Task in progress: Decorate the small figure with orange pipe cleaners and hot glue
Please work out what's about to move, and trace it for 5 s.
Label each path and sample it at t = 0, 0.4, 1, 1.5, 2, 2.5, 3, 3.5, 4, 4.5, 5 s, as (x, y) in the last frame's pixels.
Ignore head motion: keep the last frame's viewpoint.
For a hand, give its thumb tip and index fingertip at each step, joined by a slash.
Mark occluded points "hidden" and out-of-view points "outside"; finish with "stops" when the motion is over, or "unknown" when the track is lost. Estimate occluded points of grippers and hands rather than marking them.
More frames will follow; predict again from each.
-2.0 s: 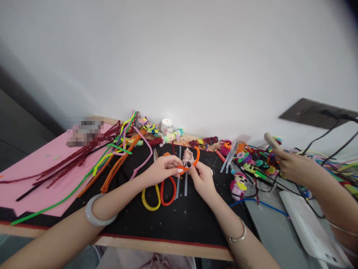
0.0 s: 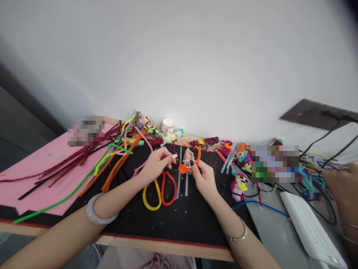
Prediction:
left hand: (176, 155)/(172, 160) (174, 151)/(172, 163) (178, 160)/(173, 162) (177, 160)/(175, 156) (176, 154)/(172, 165) (177, 160)/(172, 161) (175, 155)/(174, 153) (171, 152)/(174, 148) (180, 165)/(183, 158) (182, 169)/(184, 168) (184, 170)/(184, 170)

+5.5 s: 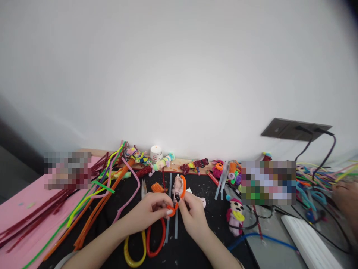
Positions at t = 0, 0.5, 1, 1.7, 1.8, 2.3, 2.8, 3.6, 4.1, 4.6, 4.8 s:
orange pipe cleaner with coiled end: (176, 206) (161, 180) (161, 181) (163, 181) (162, 181) (163, 182) (163, 182) (163, 182) (161, 180) (158, 178) (157, 177)
pale pink hot glue gun: (178, 186) (180, 193) (180, 190) (188, 186) stops
left hand: (171, 210)/(172, 210) (159, 185)/(159, 181) (159, 185)/(158, 179) (161, 187)/(159, 181) (161, 187)/(160, 181) (161, 187)/(160, 181) (161, 187)/(160, 182) (161, 187)/(160, 181) (160, 185)/(158, 180) (158, 183)/(156, 177) (156, 181)/(154, 176)
right hand: (180, 198)/(180, 208) (192, 199)/(188, 183) (186, 198)/(185, 187) (183, 194)/(185, 195) (183, 194)/(185, 196) (184, 195)/(183, 198) (183, 194)/(183, 198) (183, 192)/(184, 200) (183, 194)/(184, 200) (182, 197)/(182, 202) (186, 193)/(184, 192)

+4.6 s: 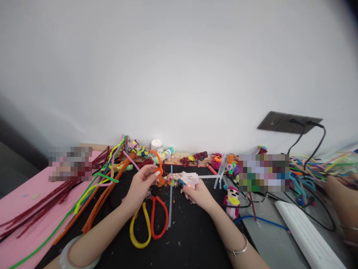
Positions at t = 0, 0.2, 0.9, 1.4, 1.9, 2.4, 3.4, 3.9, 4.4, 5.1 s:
orange pipe cleaner with coiled end: (160, 169) (159, 168) (175, 187) (178, 187) (177, 184) (174, 184) (170, 183) (171, 183) stops
left hand: (160, 173)/(158, 168) (158, 171)/(156, 167) (171, 191)/(174, 191) (171, 189)/(172, 188) (169, 185)/(169, 182) (168, 183)/(167, 178) (167, 182)/(166, 174) (168, 182)/(166, 173) (171, 186)/(169, 175) (171, 185)/(168, 173)
right hand: (183, 187)/(183, 191) (186, 183)/(185, 182) (181, 189)/(180, 176) (186, 182)/(186, 187) (185, 184)/(185, 190) (183, 188)/(183, 194) (178, 191)/(175, 195) (177, 191)/(176, 195) (176, 191)/(177, 199) (176, 189)/(174, 193)

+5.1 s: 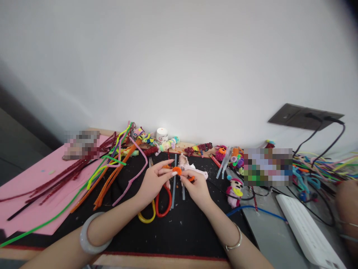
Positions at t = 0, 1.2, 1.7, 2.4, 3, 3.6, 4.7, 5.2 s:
left hand: (176, 172)/(173, 161) (177, 174)/(176, 163) (175, 171)/(178, 169) (174, 170)/(177, 170) (174, 169)/(177, 170) (173, 171)/(174, 175) stops

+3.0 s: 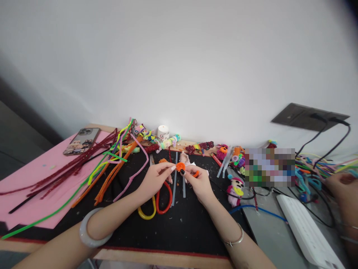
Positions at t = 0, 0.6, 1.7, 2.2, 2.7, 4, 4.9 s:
left hand: (175, 167)/(178, 168) (174, 169)/(175, 173) (176, 171)/(174, 175) (176, 170)/(174, 173) (174, 169)/(173, 172) (171, 171)/(169, 173) (169, 171)/(167, 173)

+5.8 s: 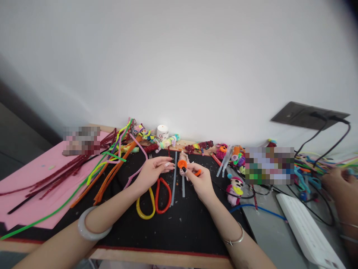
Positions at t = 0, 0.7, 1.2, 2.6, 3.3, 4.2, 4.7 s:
orange pipe cleaner with coiled end: (183, 164) (183, 164) (182, 164) (177, 172) (176, 169) (178, 171) (180, 174)
left hand: (172, 164)/(173, 159) (166, 166)/(168, 167) (169, 164)/(170, 167) (176, 176)/(180, 169) (175, 173)/(176, 167) (177, 176)/(177, 169) (179, 178)/(177, 173)
right hand: (184, 170)/(182, 170) (184, 169)/(182, 170) (184, 170)/(182, 171) (179, 176)/(179, 178) (181, 174)/(180, 170) (185, 167)/(187, 173) (185, 167)/(188, 173)

